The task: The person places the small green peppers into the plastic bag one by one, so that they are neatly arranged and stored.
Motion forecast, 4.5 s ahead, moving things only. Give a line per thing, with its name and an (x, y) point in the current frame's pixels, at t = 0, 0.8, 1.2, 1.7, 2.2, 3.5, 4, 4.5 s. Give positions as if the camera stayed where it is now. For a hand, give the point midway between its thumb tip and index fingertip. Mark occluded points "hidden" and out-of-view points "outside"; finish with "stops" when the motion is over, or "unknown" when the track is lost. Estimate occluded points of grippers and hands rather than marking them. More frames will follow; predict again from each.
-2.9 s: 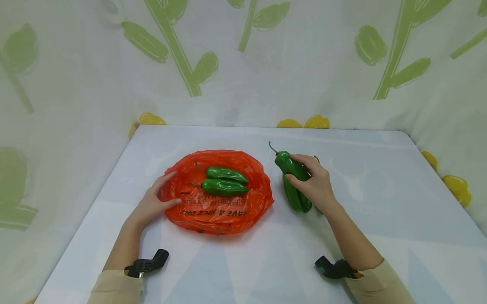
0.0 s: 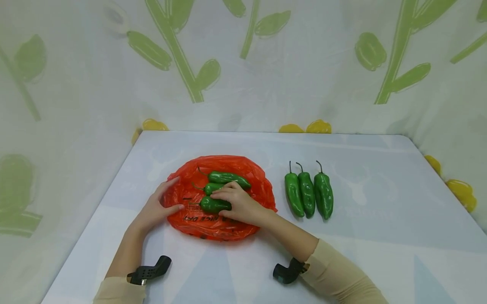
right hand: (212, 206) (211, 202) (214, 198) (223, 191) (236, 186) (290, 173) (314, 175) (325, 178)

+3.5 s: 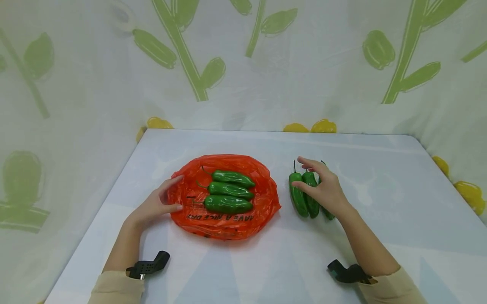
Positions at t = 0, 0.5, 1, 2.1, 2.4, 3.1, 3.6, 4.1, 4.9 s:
plump green pepper: (329, 196) (329, 196) (329, 196) (330, 194) (331, 194) (333, 190) (329, 187) (320, 183) (310, 179)
right hand: (295, 173) (319, 176) (331, 179) (327, 184) (328, 184) (331, 181) (324, 177) (315, 174) (303, 172)

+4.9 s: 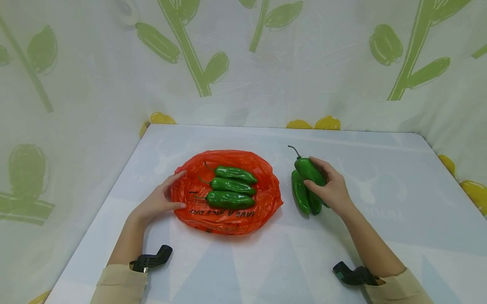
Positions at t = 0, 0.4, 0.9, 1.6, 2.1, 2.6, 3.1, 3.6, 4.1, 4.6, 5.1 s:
plump green pepper: (313, 177) (304, 174) (293, 175) (275, 178) (256, 182) (236, 190) (226, 202) (226, 212) (226, 215) stops
right hand: (306, 169) (298, 169) (288, 172) (270, 176) (249, 181) (230, 191) (219, 204) (218, 212) (220, 212) (222, 206) (231, 196)

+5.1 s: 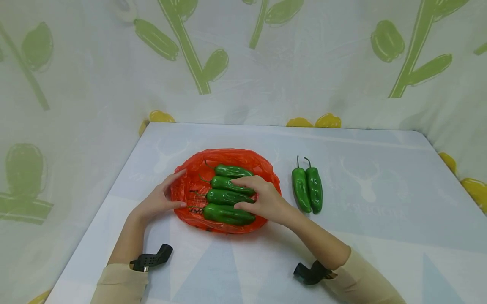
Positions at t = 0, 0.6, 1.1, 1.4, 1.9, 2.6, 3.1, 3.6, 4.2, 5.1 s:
green pepper with curved stem: (314, 189) (314, 189) (314, 189) (314, 189) (314, 189) (314, 189) (314, 189) (314, 189) (315, 184) (320, 178)
right hand: (231, 195) (253, 186) (273, 178) (286, 174) (306, 170) (316, 172) (312, 177) (312, 179) (312, 181) (316, 176)

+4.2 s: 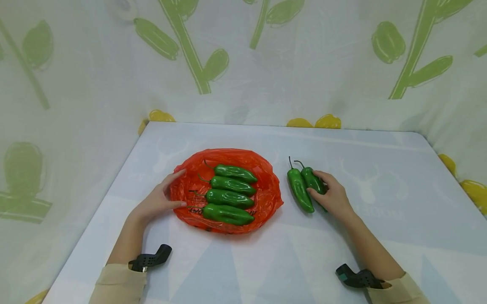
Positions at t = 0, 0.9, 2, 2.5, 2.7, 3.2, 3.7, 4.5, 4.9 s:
green pepper with curved stem: (315, 185) (320, 179) (309, 170) (302, 166) (298, 165) (286, 164) (269, 162) (242, 173) (234, 174)
right hand: (311, 181) (316, 177) (306, 168) (298, 165) (294, 164) (282, 163) (265, 163) (238, 174) (232, 176)

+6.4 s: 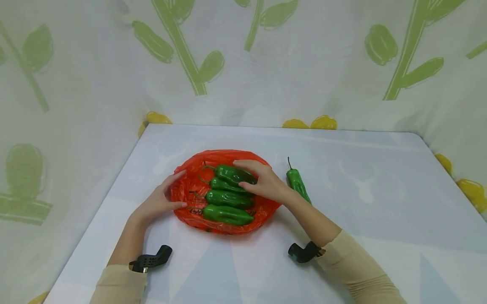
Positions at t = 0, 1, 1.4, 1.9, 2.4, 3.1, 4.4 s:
slender green pepper: (298, 187) (298, 187) (298, 187) (298, 187) (298, 187) (298, 187) (301, 178)
right hand: (235, 175) (258, 175) (272, 173) (288, 172) (295, 172) stops

